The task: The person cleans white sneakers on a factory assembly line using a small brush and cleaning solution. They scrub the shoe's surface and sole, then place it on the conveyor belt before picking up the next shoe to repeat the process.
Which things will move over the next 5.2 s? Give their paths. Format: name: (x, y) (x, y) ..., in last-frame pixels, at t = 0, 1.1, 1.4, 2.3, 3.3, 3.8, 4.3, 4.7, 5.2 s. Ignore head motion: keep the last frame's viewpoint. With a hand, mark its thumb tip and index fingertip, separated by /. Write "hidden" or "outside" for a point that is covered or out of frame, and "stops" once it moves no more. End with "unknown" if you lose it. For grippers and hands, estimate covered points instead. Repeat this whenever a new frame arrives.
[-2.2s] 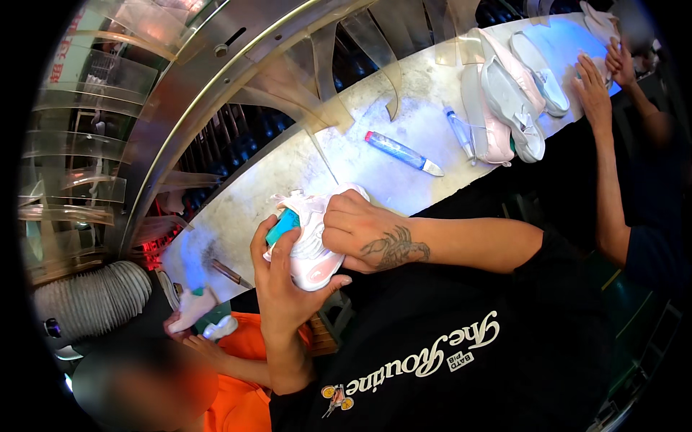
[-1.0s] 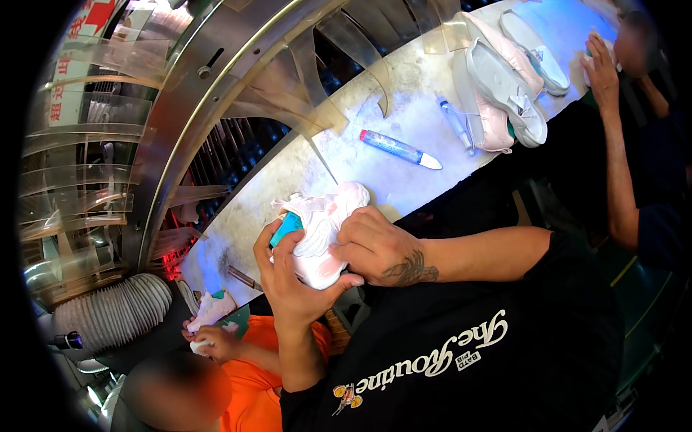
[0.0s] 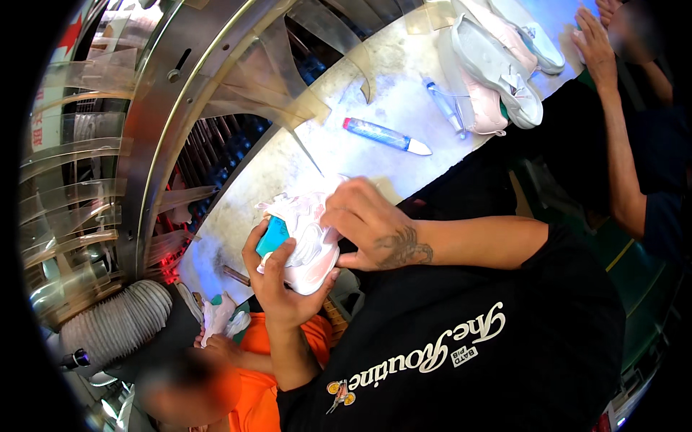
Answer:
white and pink sneaker on a teal last: (305, 238) (288, 238) (289, 237) (288, 229) (286, 211) (285, 219) (287, 221) (294, 220) (251, 221)
clear syringe: (444, 108) (444, 108) (444, 108) (444, 108) (330, 163) (322, 214) (323, 218) (314, 221) hidden
left hand: (334, 270)/(290, 240) (313, 266)/(272, 231) (310, 268)/(270, 233) (306, 261)/(268, 219) (288, 245)/(277, 231) (294, 252)/(285, 246) (295, 255)/(292, 249) (302, 256)/(297, 255) (302, 245)/(296, 230)
right hand: (338, 254)/(325, 221) (326, 249)/(319, 238) (318, 251)/(306, 237) (320, 245)/(307, 234) (381, 177)/(345, 162) (336, 192)/(330, 197) (339, 201)/(335, 201) (331, 208)/(332, 199) (297, 241)/(299, 225)

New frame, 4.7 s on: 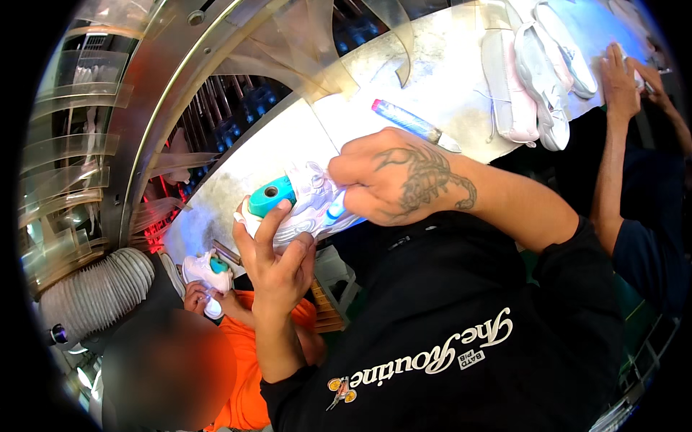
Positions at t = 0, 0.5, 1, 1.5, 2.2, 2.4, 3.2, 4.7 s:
white and pink sneaker on a teal last: (303, 202) (259, 199) (245, 183) (246, 182) (260, 177) (301, 192) (299, 222) (305, 223)
clear syringe: (337, 208) hidden hidden hidden hidden (400, 61) (441, 109) (441, 109)
left hand: (307, 241)/(304, 240) (313, 231)/(311, 215) (306, 226)/(302, 200) (305, 223)/(303, 191) (300, 230)/(290, 206) (293, 234)/(270, 201) (320, 256)/(272, 212) (314, 256)/(275, 223)
right hand: (355, 196)/(357, 185) (318, 229)/(320, 211) (317, 212)/(311, 199) (312, 216)/(314, 199) (317, 192)/(313, 177) (415, 81)/(404, 64) (334, 239)/(321, 221) (329, 245)/(319, 184)

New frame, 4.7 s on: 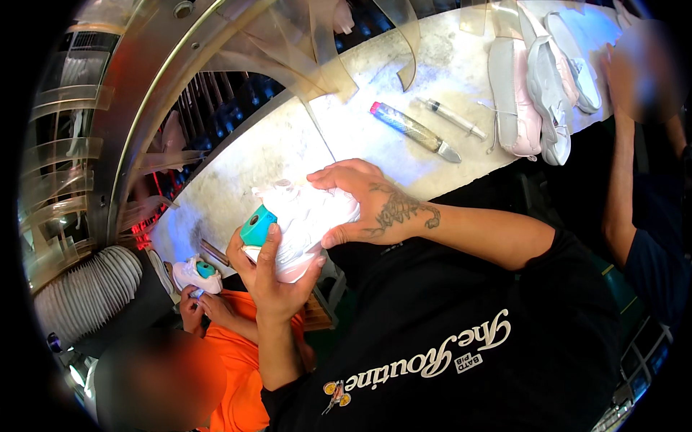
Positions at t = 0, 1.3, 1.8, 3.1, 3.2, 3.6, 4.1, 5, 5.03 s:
white and pink sneaker on a teal last: (304, 225) (303, 215) (297, 206) (334, 171) (335, 172) (328, 175) (339, 165) (329, 177) (329, 177)
blue scraper knife with a red end: (415, 131) (415, 131) (415, 131) (370, 128) (371, 126) (366, 159) (400, 137) (378, 157) (380, 154)
left hand: (312, 259)/(274, 226) (307, 253)/(272, 214) (289, 237)/(265, 206) (357, 201)/(300, 143) (355, 201)/(299, 145) (356, 193)/(303, 146) (354, 195)/(299, 142) (350, 199)/(306, 152) (350, 199)/(305, 152)
right hand: (329, 248)/(319, 184) (338, 246)/(319, 165) (326, 230)/(315, 170) (356, 110)/(355, 105) (364, 96)/(364, 102) (347, 132)/(355, 148) (393, 89)/(391, 122) (366, 116)/(376, 148) (378, 106)/(384, 139)

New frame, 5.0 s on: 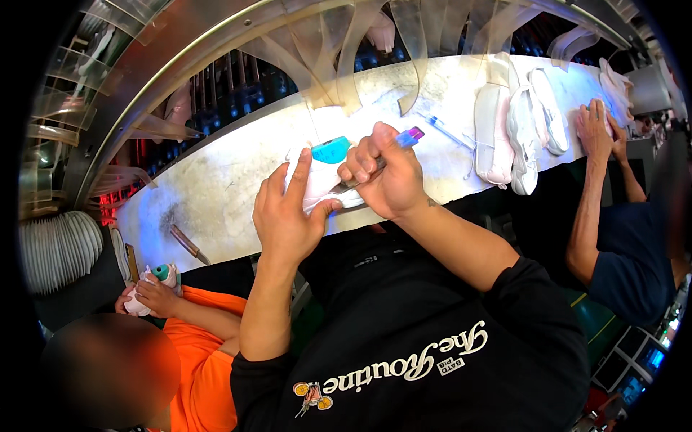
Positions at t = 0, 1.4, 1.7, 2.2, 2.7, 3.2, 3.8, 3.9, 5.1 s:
white and pink sneaker on a teal last: (323, 179) (327, 186) (332, 192) (326, 202) (323, 204) (319, 186) (332, 178) (345, 189) (286, 225)
blue scraper knife with a red end: (382, 159) (370, 143) (353, 141) (387, 141) (410, 146) stops
left hand: (337, 205)/(308, 151) (354, 209)/(312, 148) (352, 198)/(312, 160) (342, 211)/(297, 174) (344, 215)/(294, 179) (320, 223)/(290, 167) (336, 216)/(295, 156) (363, 217)/(313, 147) (271, 229)/(252, 195)
right hand: (386, 119)/(384, 149) (345, 113)/(358, 140) (316, 139)/(336, 153) (380, 155)/(381, 138) (342, 246)/(322, 170) (340, 212)/(351, 154) (344, 198)/(350, 140) (357, 213)/(348, 149) (309, 231)/(308, 157)

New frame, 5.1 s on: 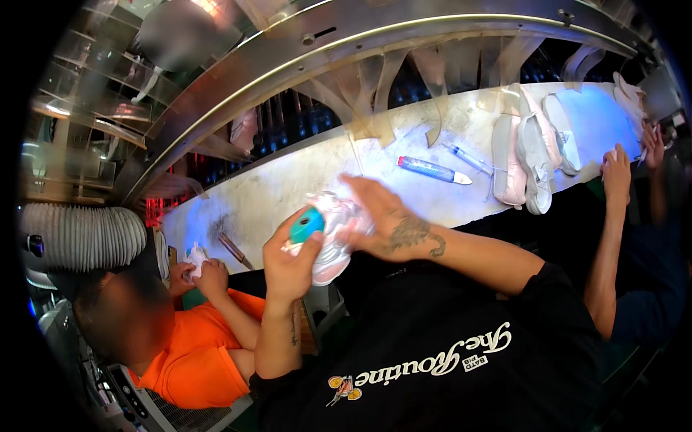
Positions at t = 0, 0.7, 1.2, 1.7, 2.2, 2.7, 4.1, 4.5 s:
white and pink sneaker on a teal last: (328, 234) (325, 194) (361, 185) hidden hidden hidden hidden hidden
pink shoe upper on a teal last: (508, 162) (508, 162) (508, 162) (508, 162) (508, 162) (508, 162) (502, 136) (396, 162)
white shoe sole: (534, 164) (534, 164) (534, 164) (534, 164) (534, 164) (534, 164) (549, 167) (511, 142)
left hand: (315, 236)/(301, 208) (304, 214)/(294, 194) (342, 246)/(339, 202) (359, 226)/(354, 207) (401, 137)/(397, 126) (435, 109)/(429, 92) (491, 176)/(491, 148) (317, 174)/(331, 147)
right hand: (346, 240)/(348, 180) (416, 198)/(408, 180) (362, 217)/(379, 184) unknown

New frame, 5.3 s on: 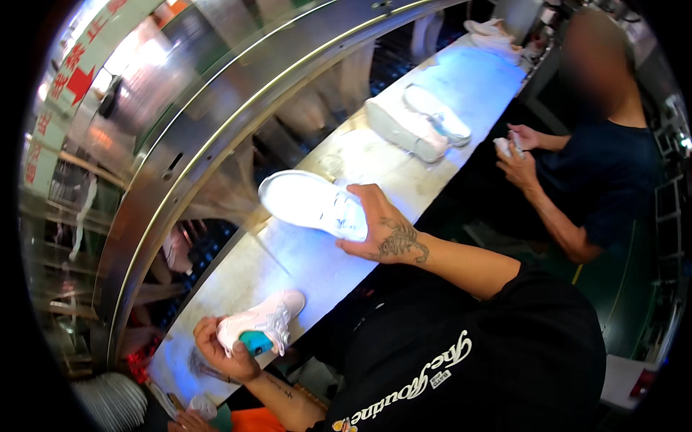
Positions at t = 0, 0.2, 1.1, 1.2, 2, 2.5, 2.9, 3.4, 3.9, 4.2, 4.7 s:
white shoe sole: (315, 205) (372, 171) (324, 288) (324, 288) (355, 269) (336, 231) (326, 283) (322, 306) (354, 224) (384, 168) (392, 171)
left hand: (235, 345)/(216, 325) (267, 338)/(228, 318) (243, 296)/(252, 298) (240, 293)/(252, 299) (263, 317)/(231, 297) (249, 349)/(232, 319) (252, 325)/(241, 319) (245, 328)/(251, 328) (260, 337)/(230, 323) (262, 335)/(225, 322) (270, 335)/(226, 309)
right hand: (343, 244)/(351, 188) (385, 211)/(407, 162) (381, 306)/(352, 256) (381, 309)/(351, 257) (403, 286)/(350, 261) (369, 261)/(365, 210) (379, 300)/(357, 249) (381, 318)/(352, 271) (384, 255)/(385, 198) (400, 200)/(416, 160) (422, 154)/(434, 124)

